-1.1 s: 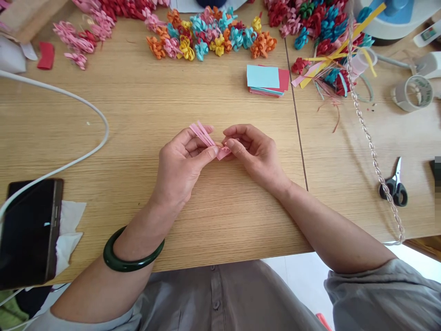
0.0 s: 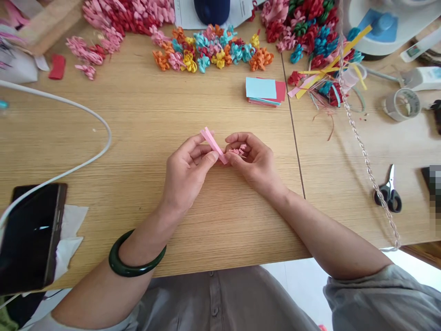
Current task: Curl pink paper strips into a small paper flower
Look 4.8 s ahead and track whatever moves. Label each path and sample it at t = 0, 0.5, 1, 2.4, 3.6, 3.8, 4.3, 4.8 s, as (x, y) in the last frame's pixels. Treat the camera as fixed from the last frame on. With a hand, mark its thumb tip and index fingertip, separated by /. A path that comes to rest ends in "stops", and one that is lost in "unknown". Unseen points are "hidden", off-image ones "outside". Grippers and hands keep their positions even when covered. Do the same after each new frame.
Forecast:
left hand: (221, 150)/(217, 133) (225, 156)/(220, 136) (226, 152)/(218, 137) (227, 157)/(221, 137) (219, 152)/(213, 131) (220, 154)/(208, 125) (225, 161)/(225, 140) (219, 153)/(223, 158)
right hand: (223, 153)/(227, 142) (220, 156)/(227, 144) (217, 158)/(226, 144) (218, 154)/(227, 146) (228, 142)/(233, 130) (221, 147)/(225, 147) (220, 153)/(224, 156) (224, 156)/(225, 159)

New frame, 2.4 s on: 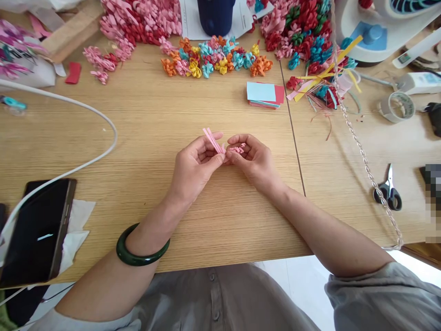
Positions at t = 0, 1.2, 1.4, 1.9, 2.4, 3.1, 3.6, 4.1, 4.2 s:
pink paper strip flower: (223, 152) (229, 154) (228, 155) (227, 155) (227, 158) stops
left hand: (229, 154)/(224, 135) (222, 149)/(216, 130) (223, 151)/(212, 125) (227, 158)/(228, 139) (222, 151)/(225, 155) (223, 145)/(229, 154) (227, 152)/(229, 154) stops
right hand: (221, 150)/(229, 144) (231, 137)/(235, 129) (223, 144)/(227, 145) (223, 150)/(226, 154) (226, 153)/(227, 157) (225, 149)/(232, 154) stops

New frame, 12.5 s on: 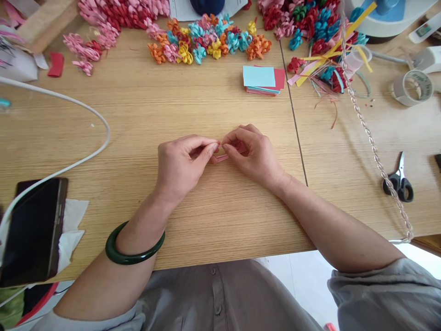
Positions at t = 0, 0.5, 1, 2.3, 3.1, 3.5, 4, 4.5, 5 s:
pink paper strip flower: (223, 154) (221, 154) (222, 151) (226, 149) (224, 153) (220, 156) (221, 156) (230, 148) (225, 156)
left hand: (217, 145)/(222, 146) (217, 147)/(221, 150) (218, 143)/(224, 148) (221, 147)/(218, 150) (223, 152)/(216, 153) (217, 154)/(214, 144) (229, 157)/(218, 122) (201, 119)/(215, 133) (236, 144)/(229, 150)
right hand: (225, 145)/(222, 148) (224, 147)/(220, 149) (227, 144)/(226, 149) (225, 148)/(220, 151) (227, 149)/(220, 156) (222, 156)/(212, 161) (212, 159)/(217, 161) (225, 131)/(229, 138) (217, 138)/(224, 143)

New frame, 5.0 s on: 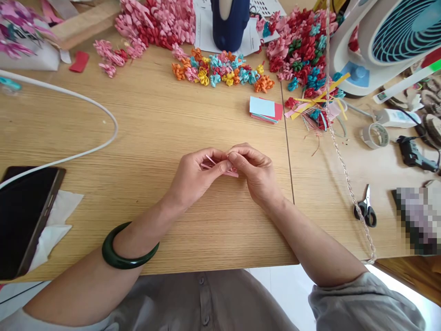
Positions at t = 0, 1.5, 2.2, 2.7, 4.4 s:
pink paper strip flower: (229, 169) (226, 167) (225, 161) (220, 161) (227, 155)
left hand: (240, 161)/(232, 164) (228, 159)/(227, 158) (225, 155)/(226, 153) (224, 159)/(223, 140) unknown

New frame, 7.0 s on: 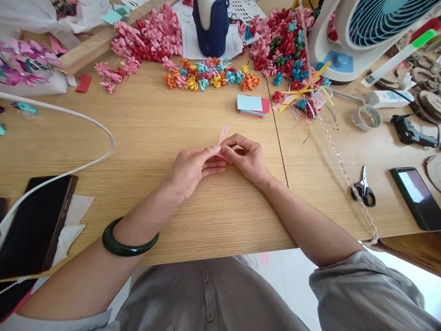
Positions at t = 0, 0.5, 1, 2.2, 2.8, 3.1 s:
left hand: (222, 144)/(225, 152) (219, 147)/(221, 153) (217, 149)/(218, 155) (218, 150)/(218, 153) (215, 148)/(215, 148) (218, 150)/(218, 151)

